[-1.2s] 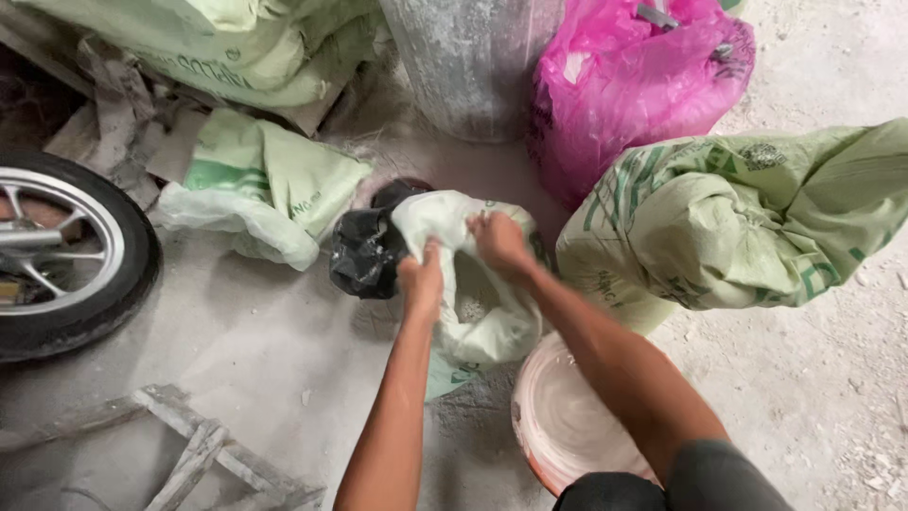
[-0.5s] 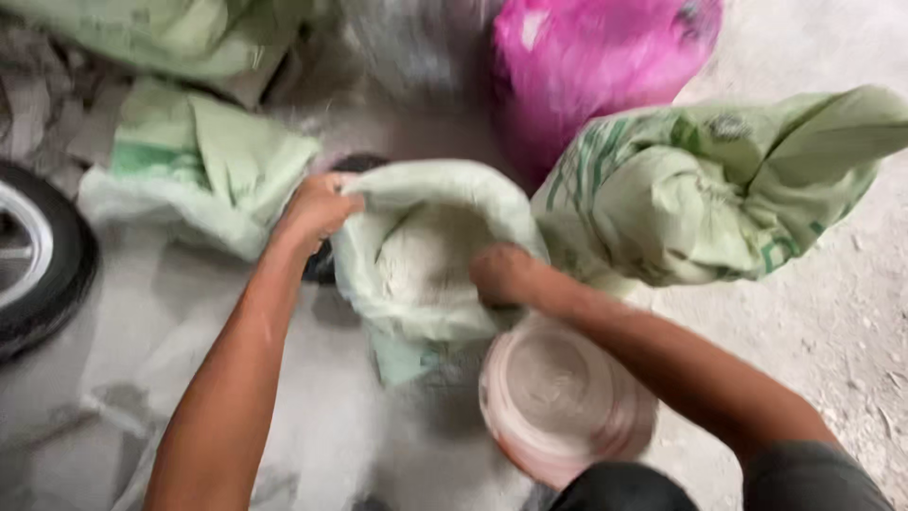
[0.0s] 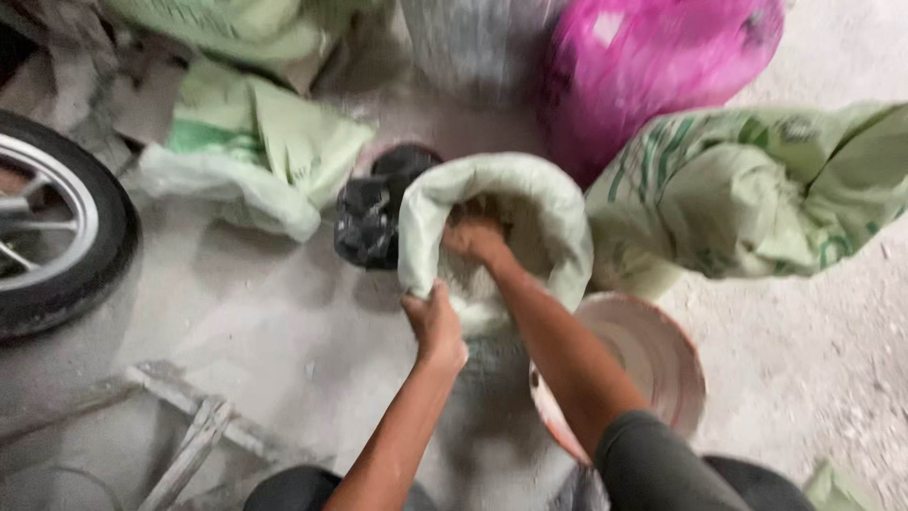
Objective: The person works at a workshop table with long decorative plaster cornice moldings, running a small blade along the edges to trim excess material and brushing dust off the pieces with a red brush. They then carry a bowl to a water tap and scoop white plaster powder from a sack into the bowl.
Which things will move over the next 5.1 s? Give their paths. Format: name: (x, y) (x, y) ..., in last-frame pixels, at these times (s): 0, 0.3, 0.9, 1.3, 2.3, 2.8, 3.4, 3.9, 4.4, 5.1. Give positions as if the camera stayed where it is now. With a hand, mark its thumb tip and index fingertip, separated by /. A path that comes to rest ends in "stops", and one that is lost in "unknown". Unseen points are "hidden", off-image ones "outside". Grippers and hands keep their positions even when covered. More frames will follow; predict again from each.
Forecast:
light green plaster sack with rolled rim: (492, 248) (499, 259) (505, 263) (505, 261) (506, 256) (512, 261) stops
small powder-covered scoop: hidden hidden (526, 278) (643, 351) (512, 242) (533, 259) (566, 285) (654, 389) (602, 282) (543, 302)
left hand: (438, 281)/(426, 282) (455, 287)/(442, 292) (471, 292)/(459, 292) (469, 293)/(449, 295) (474, 282)/(460, 291) (482, 289)/(471, 298) (485, 294)/(472, 299) (480, 295)/(461, 301) (483, 276)/(461, 288) (482, 278)/(475, 287)
right hand: (434, 224)/(451, 218) (459, 290)/(455, 283) (524, 246)/(496, 261) (653, 308)/(608, 318) (519, 256)/(523, 249) (503, 285)/(502, 284) (574, 252)/(536, 261) (638, 363)/(614, 366) (593, 289)/(587, 282) (512, 298)/(500, 300)

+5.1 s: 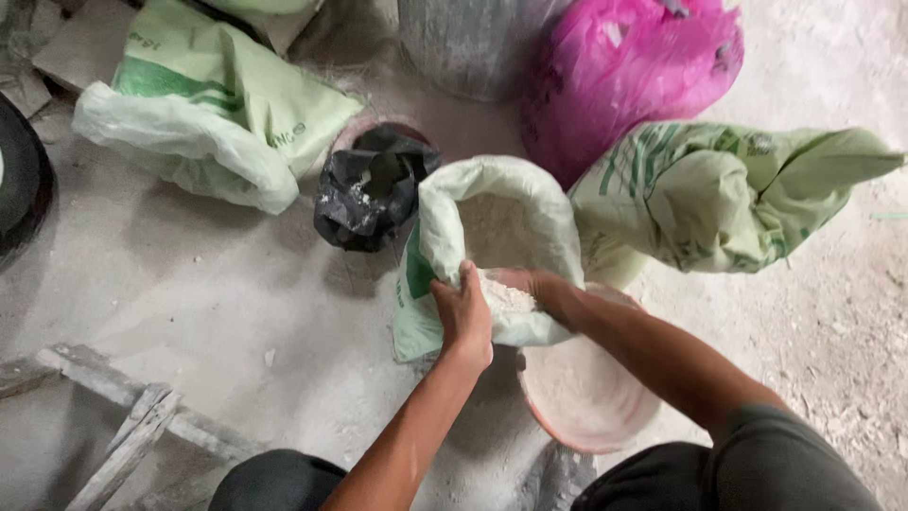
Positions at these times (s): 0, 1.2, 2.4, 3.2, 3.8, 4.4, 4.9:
small powder-covered scoop: (508, 295) (591, 352) (511, 287) (631, 358) (602, 351) (487, 243) (484, 291)
left hand: (465, 264)/(451, 275) (467, 264)/(450, 276) (474, 270)/(464, 277) (464, 267)/(452, 276) (466, 263)/(449, 272) (451, 259)/(443, 251) (465, 264)/(437, 264)
right hand: (478, 290)/(466, 293) (593, 368)/(581, 358) (488, 270)/(467, 277) (618, 331)/(596, 333) (593, 369)/(596, 361) (497, 258)/(484, 249) (447, 276)/(441, 282)

